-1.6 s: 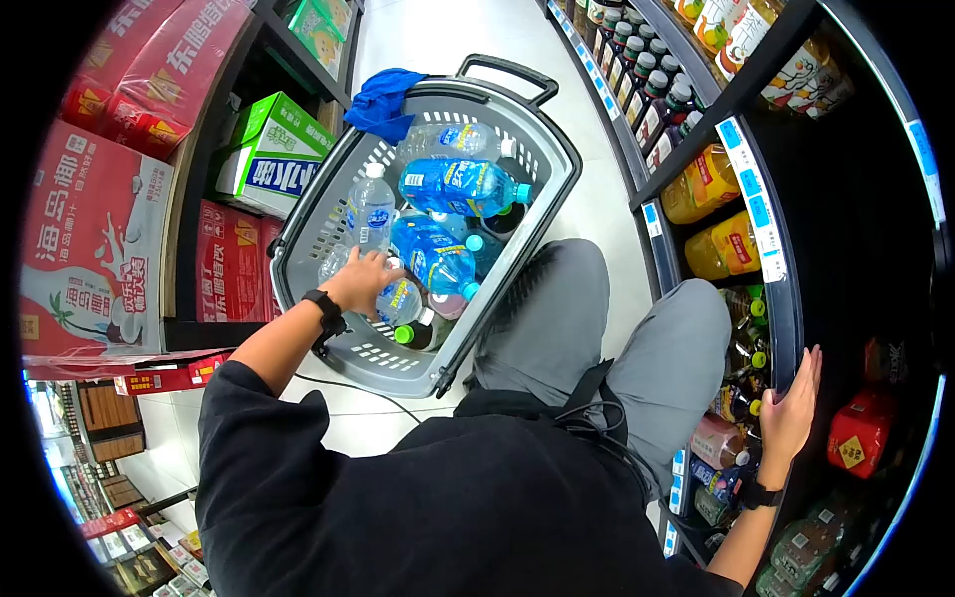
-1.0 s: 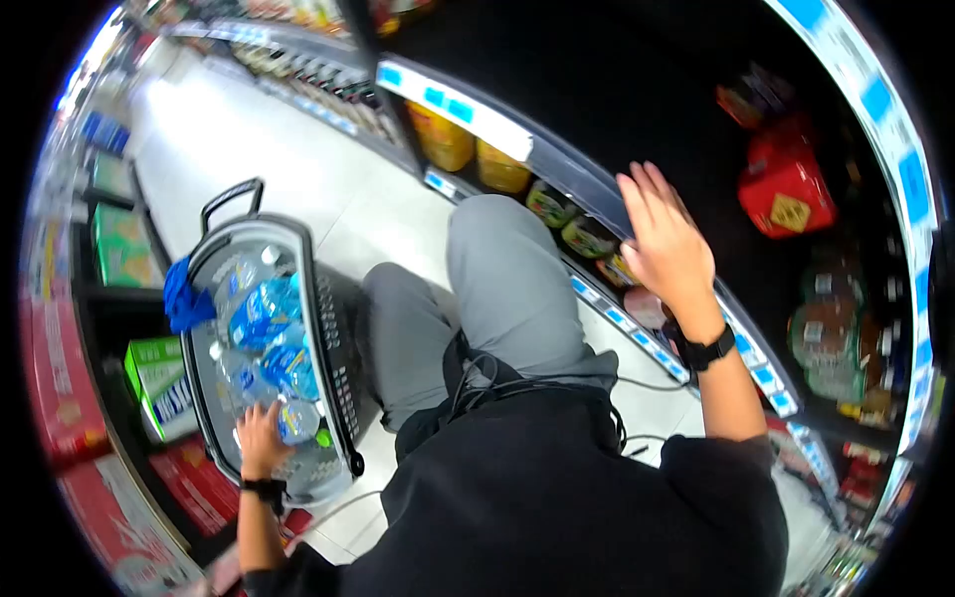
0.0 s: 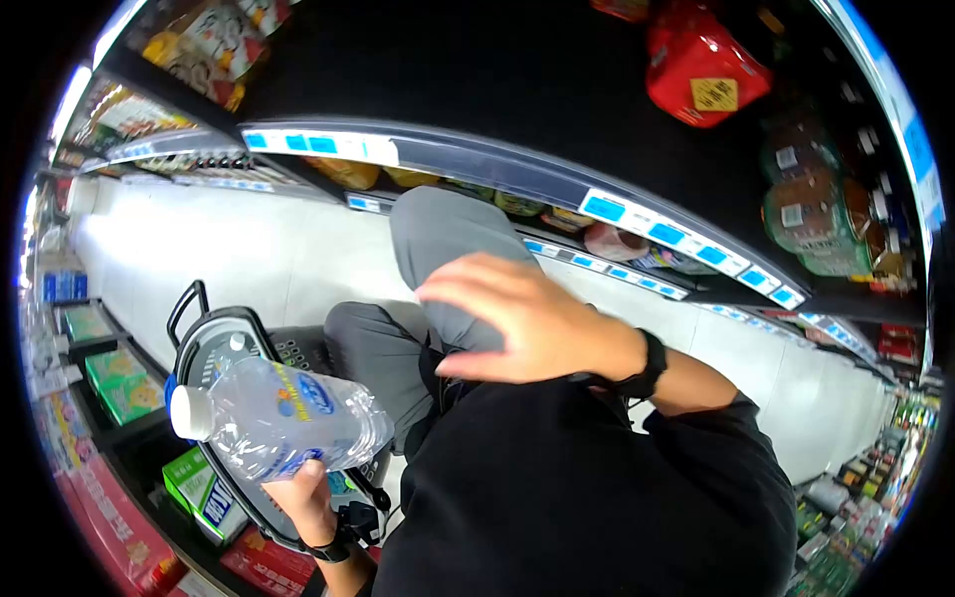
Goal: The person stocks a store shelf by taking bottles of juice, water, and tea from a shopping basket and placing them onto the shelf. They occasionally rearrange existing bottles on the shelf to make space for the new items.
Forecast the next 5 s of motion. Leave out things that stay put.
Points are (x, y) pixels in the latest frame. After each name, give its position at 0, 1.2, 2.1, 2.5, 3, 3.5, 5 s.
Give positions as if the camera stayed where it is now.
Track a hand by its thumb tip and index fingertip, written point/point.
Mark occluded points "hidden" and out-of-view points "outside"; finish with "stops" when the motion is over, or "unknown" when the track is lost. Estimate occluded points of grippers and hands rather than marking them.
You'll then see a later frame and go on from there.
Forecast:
clear bottle with white cap: (291, 418) (365, 204) (327, 176) (406, 172) (516, 81) (493, 46) (434, 21)
left hand: (307, 458)/(257, 404) (270, 164)/(379, 144) (301, 168)/(377, 130) (326, 120)/(414, 121) (547, 73)/(492, 35) outside outside
right hand: (453, 360)/(428, 284) (442, 339)/(447, 161) (400, 204)/(416, 135) (424, 152)/(412, 125) (580, 24)/(548, 17) (706, 153)/(705, 143) (352, 396)/(323, 354)

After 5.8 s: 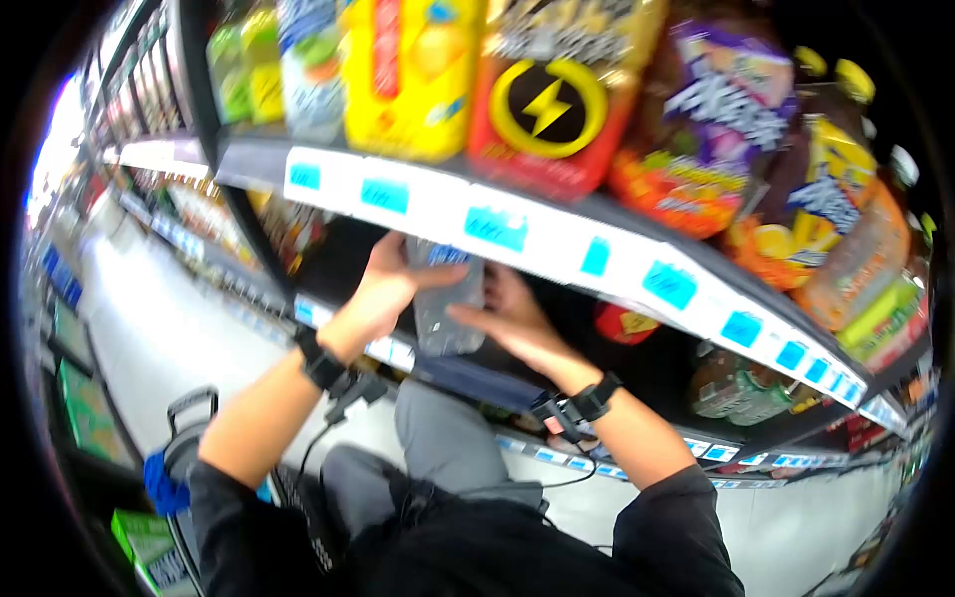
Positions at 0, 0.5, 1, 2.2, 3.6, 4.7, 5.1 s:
clear bottle with white cap: (448, 291) (488, 287) (518, 234) (540, 213) hidden (444, 264) (444, 264)
clear bottle with white cap: (223, 544) (223, 544) (223, 544) hidden (215, 550) (204, 528) (351, 447)
left hand: (456, 268)/(447, 233) (404, 300)/(404, 258) (239, 446)/(242, 419) (205, 487)/(208, 468) (228, 547)/(196, 548) (197, 552)/(142, 496) (280, 472)/(243, 404)
right hand: (452, 311)/(466, 258) (487, 258)/(493, 239) (505, 231)/(521, 208) (532, 222)/(514, 213) (470, 347)/(465, 344) (306, 530)/(263, 469) (358, 487)/(346, 434)

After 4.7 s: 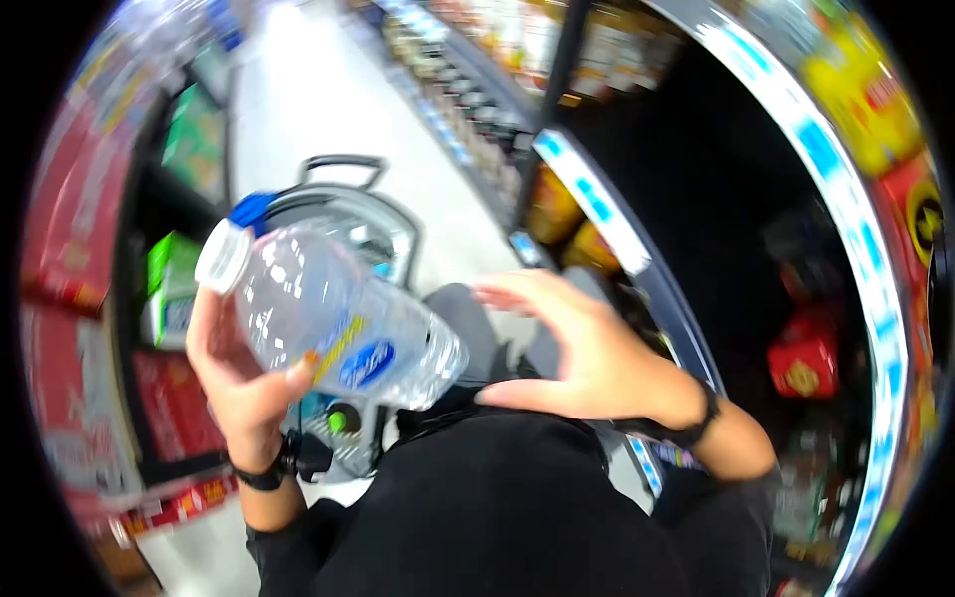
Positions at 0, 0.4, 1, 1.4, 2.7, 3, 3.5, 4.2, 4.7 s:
clear bottle with white cap: (340, 321) (634, 322) (786, 242) stops
clear bottle with white cap: (320, 241) (320, 241) (320, 241) hidden (314, 241) (315, 242) (303, 233) (366, 228) (631, 322)
left hand: (303, 353)/(246, 232) (560, 312)/(524, 197) (414, 258)/(423, 203) (358, 231)/(377, 193) (351, 241)/(342, 217) (358, 242)/(353, 222) (292, 223)/(283, 212) (229, 163)/(281, 129) (614, 215)/(631, 186)
right hand: (504, 390)/(497, 287) (621, 377)/(608, 305) (776, 236)/(779, 230) (776, 246)/(790, 236) (783, 298)/(795, 283) (756, 314)/(762, 295) (740, 322)/(740, 308) (550, 335)/(563, 274) (606, 399)/(626, 285)

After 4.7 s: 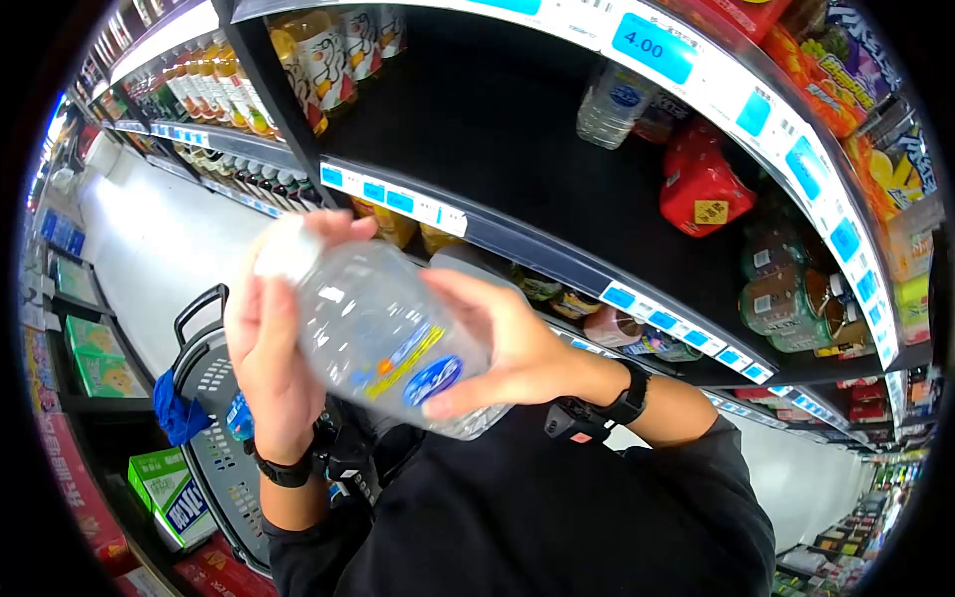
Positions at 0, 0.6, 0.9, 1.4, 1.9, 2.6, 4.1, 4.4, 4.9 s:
clear bottle with white cap: (391, 336) (613, 133) (605, 124) (600, 114) (588, 106) (568, 126) stops
blue bottle with teal cap: (297, 458) (297, 458) (297, 458) (297, 458) (297, 458) (297, 458) (232, 482) (275, 416) (398, 388)
left hand: (278, 274)/(309, 213) (223, 358)/(227, 325) (244, 348)/(252, 325) (284, 316)/(291, 301) (223, 329)/(231, 312) (224, 452)/(223, 456) (219, 484)/(227, 465) (294, 464)/(228, 442) (399, 415)/(371, 384)
right hand: (434, 410)/(409, 280) (609, 147)/(618, 116) (604, 149)/(615, 122) (596, 138)/(621, 107) (586, 122)/(618, 95) (606, 212)/(612, 189) (535, 262)/(529, 252) (439, 355)/(426, 330) (426, 384)/(377, 357)

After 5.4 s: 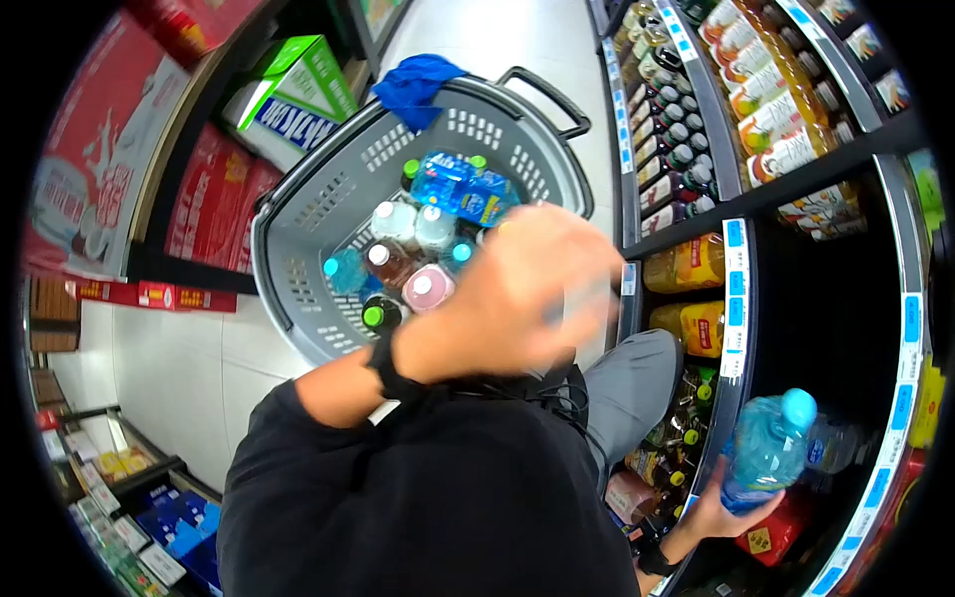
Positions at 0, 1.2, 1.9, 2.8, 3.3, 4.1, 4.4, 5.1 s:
blue bottle with teal cap: (767, 451) (769, 511) (779, 512) (792, 511) (791, 489) hidden hidden hidden
blue bottle with teal cap: (464, 190) (484, 194) (401, 106) (701, 330) (696, 390) (772, 518) (770, 534) (765, 512)
left hand: (593, 296)/(605, 273) (463, 217)/(486, 164) (422, 118)/(389, 68) (658, 358)/(700, 289) (662, 402)/(698, 345) (760, 499)/(780, 465) (787, 522)/(795, 487) (773, 517)/(793, 500)
right hand: (729, 459)/(779, 479) (756, 497)/(764, 518) (754, 496)/(774, 524) (762, 495)/(782, 498) (774, 487)/(788, 493) (736, 552)/(768, 539) (765, 557)/(779, 550) (765, 518)/(777, 528)

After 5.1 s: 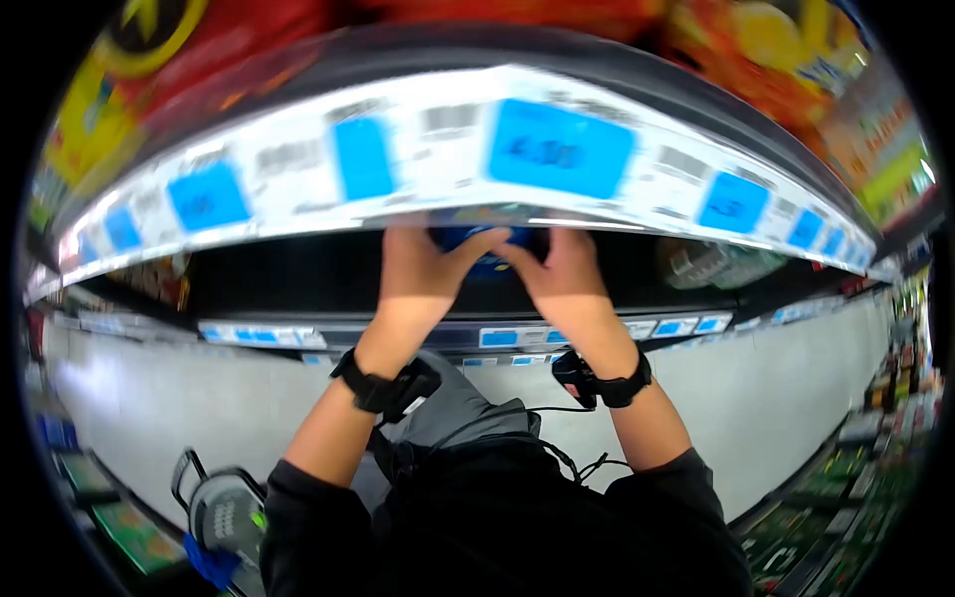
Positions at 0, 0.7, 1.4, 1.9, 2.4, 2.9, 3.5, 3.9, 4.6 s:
blue bottle with teal cap: (486, 248) (475, 186) (474, 174) stops
blue bottle with teal cap: hidden hidden outside outside outside outside outside outside (264, 595)
gray shopping basket: (231, 525) (231, 525) (273, 563) (288, 573) (295, 590) (304, 567) stops
left hand: (494, 230)/(468, 190) (246, 491)/(234, 477) (331, 550)/(293, 535) (337, 555)/(298, 541) (343, 581)/(318, 569) outside outside outside outside
right hand: (496, 244)/(529, 194) (449, 270)/(437, 230) (440, 233)/(441, 216) (440, 255)/(439, 236) (435, 318)/(436, 307) (440, 318)/(439, 307) (437, 329)/(442, 319) (433, 337)/(433, 324) (443, 347)/(433, 325)

